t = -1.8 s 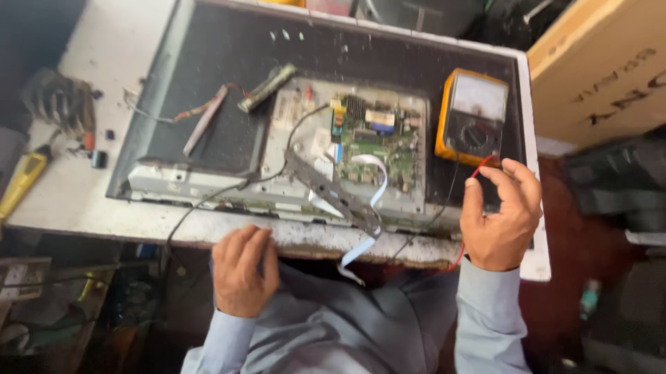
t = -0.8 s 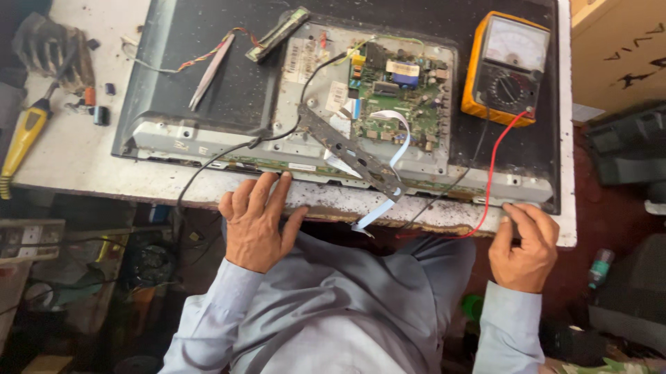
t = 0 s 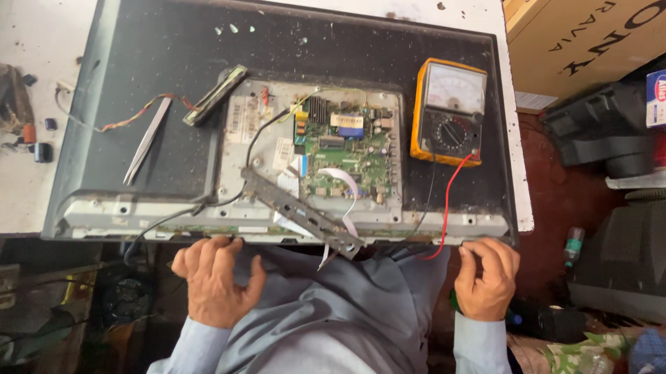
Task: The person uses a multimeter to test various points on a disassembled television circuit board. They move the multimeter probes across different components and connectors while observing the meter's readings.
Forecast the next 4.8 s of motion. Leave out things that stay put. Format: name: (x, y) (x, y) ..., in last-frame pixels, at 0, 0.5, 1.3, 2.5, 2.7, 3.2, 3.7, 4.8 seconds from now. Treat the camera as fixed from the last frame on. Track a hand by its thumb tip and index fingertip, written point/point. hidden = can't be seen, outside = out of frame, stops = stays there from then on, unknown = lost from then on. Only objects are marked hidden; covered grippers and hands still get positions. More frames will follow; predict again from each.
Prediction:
black multimeter probe with lead: (418, 223) (418, 223) (418, 223) (300, 298) (262, 293) (234, 257) (368, 252) (414, 246)
left hand: (256, 258)/(240, 241) (253, 274)/(232, 254) (260, 317)/(212, 323) (301, 305)/(297, 297) (259, 295)/(257, 280) (259, 286)/(244, 264) (359, 298)/(367, 269) (297, 203)/(304, 170)
right hand: (464, 247)/(469, 243) (483, 238)/(490, 234) (413, 195)/(431, 182) (452, 286)/(435, 296) (437, 281)/(422, 288) (423, 249)/(432, 250) (370, 289)/(368, 255) (412, 256)/(417, 246)

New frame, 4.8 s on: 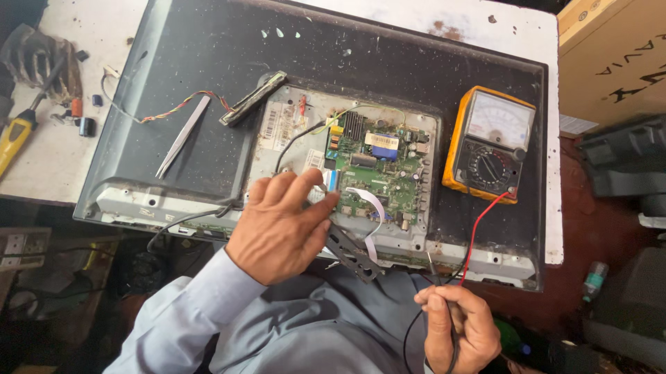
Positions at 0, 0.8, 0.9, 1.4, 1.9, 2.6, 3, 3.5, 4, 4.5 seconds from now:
black multimeter probe with lead: (436, 278) (395, 302) (367, 295) (282, 242) (277, 212) (308, 206) (487, 364) (516, 358) (498, 325) (478, 340)
red multimeter probe with lead: (471, 239) (471, 239) (471, 239) (471, 239) (471, 239) (435, 316) (509, 341) (549, 354) (550, 362) outside
left hand: (322, 230)/(333, 196) (346, 288)/(342, 273) (354, 302)/(359, 279) (312, 249)/(306, 234) (294, 215)/(294, 199) (320, 210)/(321, 191) outside/(510, 349) (533, 369)/(546, 345) (501, 340)/(505, 322) (474, 340)/(491, 329)
right hand: (436, 297)/(443, 287) (388, 305)/(398, 300) (364, 321)/(375, 310) (404, 285)/(416, 278) (483, 295)/(504, 293) (413, 320)/(402, 316) (479, 335)/(469, 323) (503, 350)/(499, 335) (553, 356)/(559, 352) outside

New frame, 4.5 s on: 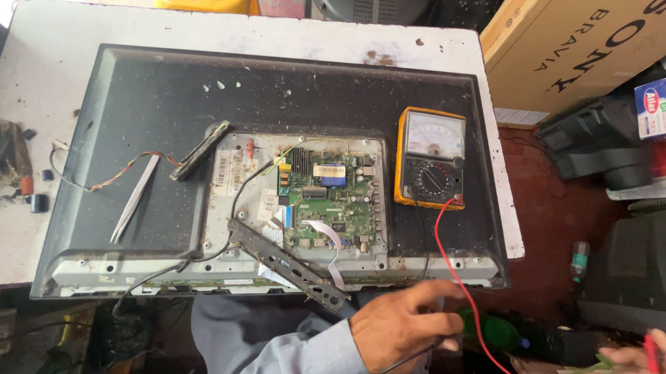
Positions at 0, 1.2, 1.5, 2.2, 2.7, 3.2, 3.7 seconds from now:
black multimeter probe with lead: (429, 347) (269, 225) (302, 217) (315, 212) stops
red multimeter probe with lead: (651, 351) (444, 277) (431, 270) (378, 236) (368, 234) (360, 226) (359, 225)
left hand: (438, 346)/(449, 333) (282, 224)/(278, 214) (308, 219)/(311, 205) (330, 210)/(329, 201) stops
right hand: (646, 332)/(634, 331) (529, 293)/(504, 277) (502, 291)/(490, 274) (388, 239)/(389, 222) (371, 224)/(371, 215) (363, 215)/(362, 206) (363, 215)/(363, 206)

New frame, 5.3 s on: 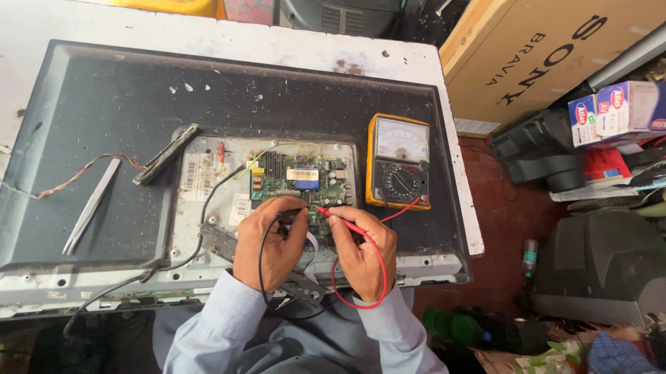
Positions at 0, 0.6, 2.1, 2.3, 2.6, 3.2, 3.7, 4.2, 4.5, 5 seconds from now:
black multimeter probe with lead: (289, 214) (289, 215) (349, 266) (358, 249) (359, 242) (358, 242) hidden hidden hidden hidden
red multimeter probe with lead: (341, 220) (343, 221) (427, 236) (424, 235) (423, 233) (391, 172) (352, 152) (353, 154) (351, 157) (349, 163)
left hand: (304, 213)/(301, 203) (303, 214)/(302, 205) (352, 249)/(355, 213) (355, 234)/(354, 189) (353, 219)/(351, 180) (357, 213)/(348, 182) (351, 218)/(347, 183) (351, 218)/(348, 183) (351, 218)/(348, 184) (350, 220)/(349, 194)
right hand: (334, 218)/(333, 210) (334, 217)/(333, 210) (425, 237)/(424, 224) (425, 238)/(422, 226) (424, 236)/(421, 225) (388, 178)/(387, 163) (342, 151)/(344, 149) (346, 152)/(347, 152) (343, 156)/(343, 155) (340, 161)/(341, 163)

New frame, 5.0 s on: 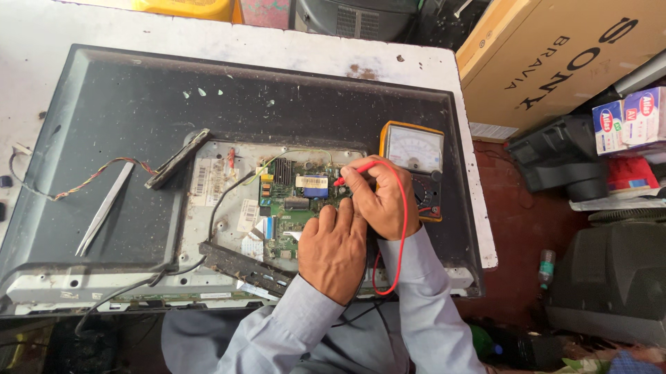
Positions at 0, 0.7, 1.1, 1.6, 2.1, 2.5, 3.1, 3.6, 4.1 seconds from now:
black multimeter probe with lead: hidden hidden hidden hidden (329, 243) (289, 288) (331, 351) (272, 322) (235, 319)
red multimeter probe with lead: (356, 172) (356, 173) (359, 176) (359, 177) (470, 186) (473, 271) (436, 286) (416, 272) (349, 251)
left hand: (356, 230)/(356, 204) (356, 230)/(357, 201) (357, 230)/(356, 206) (357, 231)/(356, 204) (342, 218)/(341, 189) (299, 288)/(306, 269) (344, 338)/(344, 315) (285, 317)/(280, 299) (245, 311)/(240, 293)
right hand: (347, 170)/(348, 171) (349, 171)/(349, 174) (350, 172)/(351, 176) (350, 173)/(351, 177) (490, 208)/(480, 190) (517, 274)/(478, 267) (441, 284)/(438, 273) (428, 283)/(407, 261) (319, 254)/(324, 234)

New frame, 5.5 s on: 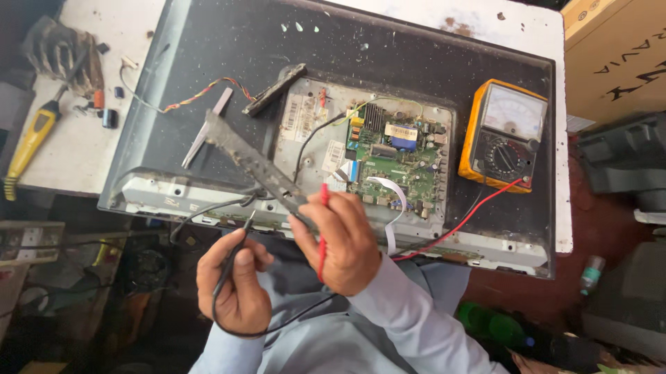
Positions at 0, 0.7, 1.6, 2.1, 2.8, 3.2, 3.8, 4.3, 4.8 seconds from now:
black multimeter probe with lead: (237, 244) (278, 268) (299, 251) (314, 237) (335, 217) (342, 220) (411, 253) (400, 258) (401, 257)
red multimeter probe with lead: (324, 213) (404, 256) (430, 197) (410, 224) (413, 237) (519, 244) (500, 242) (437, 185) (429, 189)
dark perforated metal bracket: (262, 169) (255, 150) stops
white ribbon cable: (401, 206) (401, 206) (392, 187) (385, 195) (390, 192) (406, 176) stops
left hand: (244, 253)/(236, 233) (291, 263)/(285, 244) (310, 251)/(307, 232) (319, 243)/(316, 225) (341, 216)/(342, 201) (354, 217)/(353, 201) (425, 229)/(431, 209) (421, 232)/(426, 214) (411, 233)/(424, 215)
right hand: (296, 221)/(307, 208) (391, 259)/(387, 247) (396, 195)/(405, 177) (380, 214)/(387, 207) (381, 233)/(392, 226) (529, 277)/(533, 233) (489, 236)/(494, 226) (438, 184)/(434, 173) (427, 183)/(424, 179)

